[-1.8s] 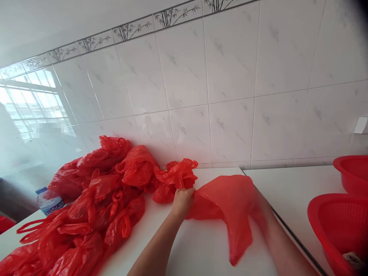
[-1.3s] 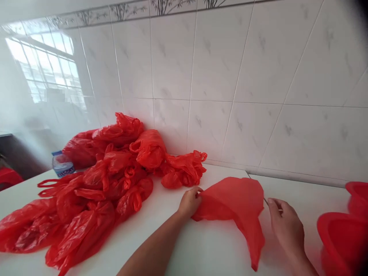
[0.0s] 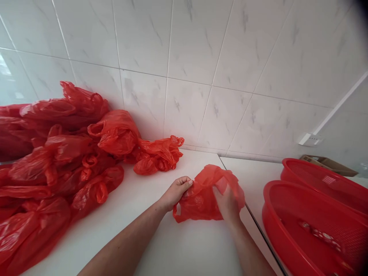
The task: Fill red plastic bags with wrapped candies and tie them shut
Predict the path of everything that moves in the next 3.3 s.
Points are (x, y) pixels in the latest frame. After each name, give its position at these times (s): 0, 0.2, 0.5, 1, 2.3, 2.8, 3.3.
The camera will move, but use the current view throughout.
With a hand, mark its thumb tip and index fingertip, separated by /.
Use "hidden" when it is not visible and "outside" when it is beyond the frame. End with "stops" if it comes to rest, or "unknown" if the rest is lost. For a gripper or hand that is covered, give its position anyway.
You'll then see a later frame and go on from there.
red plastic bag: (207, 195) (210, 194) (204, 196) (204, 191) (199, 176) (200, 189) (200, 195)
left hand: (192, 181)/(189, 189) (195, 186)/(189, 190) (189, 187)/(187, 176) (178, 177)/(180, 176) (202, 190)/(203, 189) (189, 194)/(196, 194) unknown

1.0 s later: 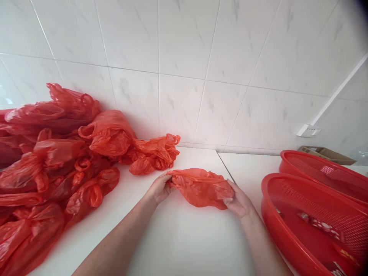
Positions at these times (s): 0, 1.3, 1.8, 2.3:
red plastic bag: (201, 188) (195, 173) (197, 187) (198, 192)
left hand: (174, 175)/(176, 175) (199, 188)/(199, 187) (186, 192)/(193, 192) unknown
right hand: (225, 182)/(224, 181) (196, 198)/(193, 198) (201, 195)/(201, 182) (211, 185)/(213, 181)

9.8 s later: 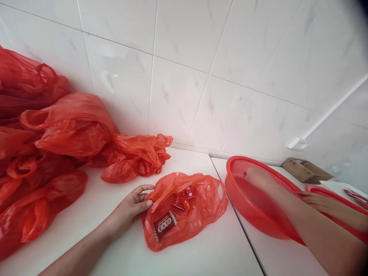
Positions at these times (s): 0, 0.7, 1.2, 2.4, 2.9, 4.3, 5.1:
red plastic bag: (184, 209) (175, 235) hidden hidden hidden (203, 220) (171, 234)
left hand: (154, 200)/(155, 189) (148, 214)/(152, 192) (145, 122)/(137, 109) (215, 198)/(219, 185) (194, 179)/(190, 184) (181, 231)/(184, 187) (185, 224)/(177, 192)

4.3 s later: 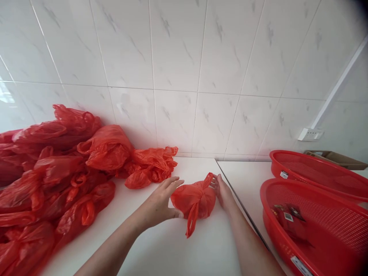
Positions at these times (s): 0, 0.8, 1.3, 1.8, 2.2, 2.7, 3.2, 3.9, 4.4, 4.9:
red plastic bag: (194, 200) (173, 215) (99, 185) (36, 186) (41, 183) stops
red plastic bag: hidden hidden hidden (155, 158) (154, 159) (160, 147) (204, 197) (197, 198) (194, 198) (191, 177)
left hand: (184, 216)/(184, 183) (190, 215)/(183, 191) (107, 177)/(106, 178) (78, 202)/(78, 177) (126, 167)/(134, 158) (144, 147)/(145, 146) (185, 201)/(186, 203) (184, 196)/(183, 187) (192, 188)/(192, 192) (170, 185)/(167, 173)
right hand: (218, 174)/(209, 175) (179, 204)/(184, 209) (198, 186)/(198, 187) (194, 190)/(192, 191) (193, 190)/(191, 192) (196, 189)/(193, 193) (200, 192)/(195, 195) (212, 191)/(212, 186) (202, 195)/(198, 196) (204, 204)/(201, 192)

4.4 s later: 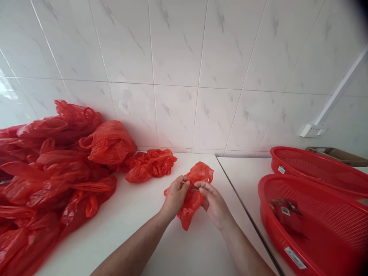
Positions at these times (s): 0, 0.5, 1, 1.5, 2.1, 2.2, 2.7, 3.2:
red plastic bag: (193, 192) (191, 172) (189, 187) (193, 220) (186, 205) (186, 201) (186, 198) (189, 196)
left hand: (190, 181)/(191, 185) (169, 178)/(166, 166) (176, 168)/(176, 164) (184, 215)/(180, 223) (160, 182)/(160, 184) (158, 181)/(158, 183) (156, 183)/(155, 179) (180, 214)/(182, 224)
right hand: (200, 188)/(196, 189) (202, 197)/(200, 186) (227, 196)/(222, 202) (196, 209)/(193, 214) (197, 201)/(203, 214) (200, 198)/(204, 209) (213, 196)/(205, 186) (203, 195)/(202, 190)

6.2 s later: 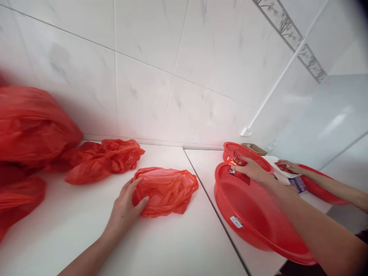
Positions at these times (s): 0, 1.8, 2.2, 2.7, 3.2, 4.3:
red plastic bag: (166, 191) (162, 189) (166, 189) (163, 190) (163, 191) (160, 174)
small wrapped candy: hidden hidden (213, 173) (169, 198) (169, 198) hidden
left hand: (145, 195)/(140, 178) (145, 194)/(135, 174) (144, 198)/(136, 173) (142, 199)/(135, 173) (143, 200)/(136, 188) (111, 143)/(119, 151)

